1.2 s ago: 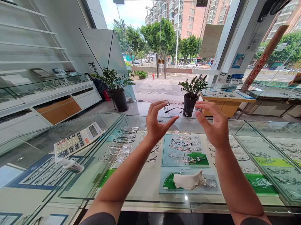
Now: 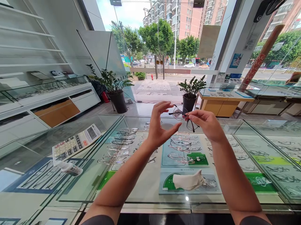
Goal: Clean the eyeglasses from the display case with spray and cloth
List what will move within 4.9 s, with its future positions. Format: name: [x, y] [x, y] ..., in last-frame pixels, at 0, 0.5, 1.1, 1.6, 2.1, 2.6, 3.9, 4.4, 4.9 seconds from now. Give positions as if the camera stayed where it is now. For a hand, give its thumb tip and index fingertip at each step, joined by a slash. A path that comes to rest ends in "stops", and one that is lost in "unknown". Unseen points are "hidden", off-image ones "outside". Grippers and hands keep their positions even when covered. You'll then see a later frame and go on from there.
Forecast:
dark thin-rimmed eyeglasses: [184, 117] [174, 110] [161, 128] [152, 134] stops
left hand: [180, 123]/[171, 107] [179, 117]/[177, 119] [155, 130]/[157, 131] [148, 135]/[151, 134] [149, 137]/[151, 135] [151, 132]/[152, 131] [174, 135]/[173, 136] stops
right hand: [188, 116]/[186, 116] [179, 121]/[173, 116] [180, 121]/[180, 127] [178, 123]/[179, 129] [176, 124]/[177, 130] [176, 125]/[177, 130] [176, 135]/[176, 136] [176, 136]/[176, 137] [178, 136]/[178, 137]

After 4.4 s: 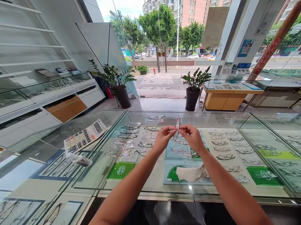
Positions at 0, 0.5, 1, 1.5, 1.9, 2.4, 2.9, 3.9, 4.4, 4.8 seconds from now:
light clear-rimmed eyeglasses: [178, 127] [178, 128] [176, 125] [178, 128] [180, 129] [178, 128] [172, 128] [178, 128] [185, 123] [184, 125]
small white spray bottle: [81, 160] [81, 160] [81, 160] [81, 160] [81, 160] [81, 160] [81, 160] [81, 160] [81, 160] [76, 164]
left hand: [177, 131]/[176, 131] [177, 131]/[175, 132] [173, 128]/[172, 131] [176, 130]/[175, 132] [178, 132]/[178, 134] [171, 126]/[170, 128] [162, 122]/[161, 124] [176, 131]/[175, 133] [129, 147]/[131, 147] [88, 160]/[64, 159]
right hand: [179, 130]/[179, 131] [181, 130]/[181, 131] [191, 124]/[190, 124] [180, 130]/[182, 128] [181, 128]/[182, 130] [183, 126]/[184, 130] [182, 126]/[183, 129] [174, 135]/[172, 130] [183, 130]/[180, 129] [183, 130]/[181, 128]

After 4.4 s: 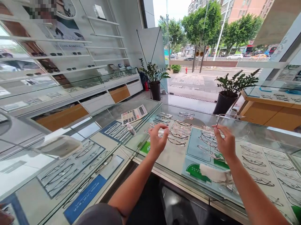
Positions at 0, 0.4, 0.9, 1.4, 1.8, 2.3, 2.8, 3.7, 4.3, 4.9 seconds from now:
light clear-rimmed eyeglasses: [218, 124] [216, 125] [219, 124] [223, 122] [220, 123] [213, 105] [214, 105] [222, 107] [223, 107] [225, 107]
small white spray bottle: [131, 129] [130, 130] [143, 123] [200, 105] [199, 104] [202, 104] [203, 105] [182, 105] [175, 105] hidden
left hand: [167, 129]/[168, 129] [136, 130]/[124, 125] [149, 124]/[147, 125] [198, 88]/[198, 112] [199, 90]/[201, 110] [205, 95]/[199, 112] [206, 96]/[200, 112] [204, 97]/[199, 110] [177, 109]/[175, 107] [176, 108]/[170, 101]
right hand: [215, 129]/[212, 128] [214, 130]/[212, 128] [217, 128]/[213, 127] [220, 126]/[216, 127] [222, 121]/[217, 123] [214, 109]/[207, 115] [214, 110]/[208, 117] [226, 105]/[218, 108] stops

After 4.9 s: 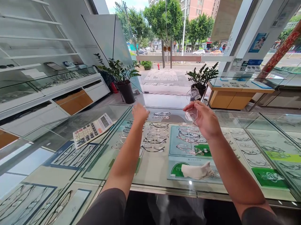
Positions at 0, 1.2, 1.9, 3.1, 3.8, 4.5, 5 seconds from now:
light clear-rimmed eyeglasses: [193, 105] [241, 151] [196, 109] [184, 107] [183, 109] [182, 110] [180, 111]
beige cleaning cloth: [197, 171] [199, 155] [180, 110] [177, 110] [177, 112] [177, 113] [175, 114]
left hand: [148, 111]/[140, 103] [202, 144]/[203, 146] [180, 95]/[182, 100] [185, 106]/[183, 106] [186, 106]/[185, 106] [187, 107]/[182, 110] [185, 105]/[180, 110]
right hand: [194, 103]/[189, 108] [240, 144]/[231, 148] [195, 105]/[190, 113] [187, 108]/[184, 117] [187, 109]/[184, 116] [185, 111]/[183, 118] [183, 114]/[180, 122]

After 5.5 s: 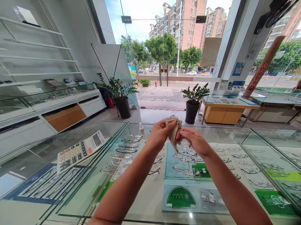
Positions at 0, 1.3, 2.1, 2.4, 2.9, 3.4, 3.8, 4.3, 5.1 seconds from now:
left hand: [178, 122]/[179, 122] [183, 123]/[177, 127] [176, 119]/[175, 131] [178, 129]/[179, 128] [176, 119]/[179, 128] [183, 127]/[179, 128] [177, 124]/[182, 127] [184, 126]/[183, 125] [176, 119]/[177, 125]

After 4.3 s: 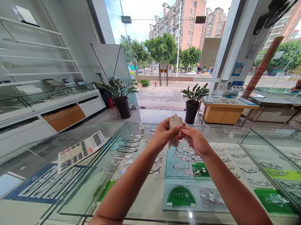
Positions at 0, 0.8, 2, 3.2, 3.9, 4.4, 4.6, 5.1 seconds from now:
light clear-rimmed eyeglasses: [180, 129] [181, 128] [188, 119] [191, 117] [190, 118] stops
beige cleaning cloth: [175, 129] [175, 132] [182, 140] [184, 137] [182, 138] [181, 140] stops
left hand: [184, 125]/[183, 124] [176, 119]/[177, 125] [187, 127]/[186, 134] [191, 136]/[189, 130] [193, 137]/[187, 131] [191, 132]/[187, 130] [190, 129]/[185, 131] [185, 126]/[186, 135]
right hand: [182, 129]/[179, 136] [184, 128]/[181, 136] [189, 123]/[184, 125] [193, 121]/[189, 124] [190, 122]/[186, 126] [188, 124]/[181, 127] [188, 126]/[178, 126] [189, 124]/[180, 124]

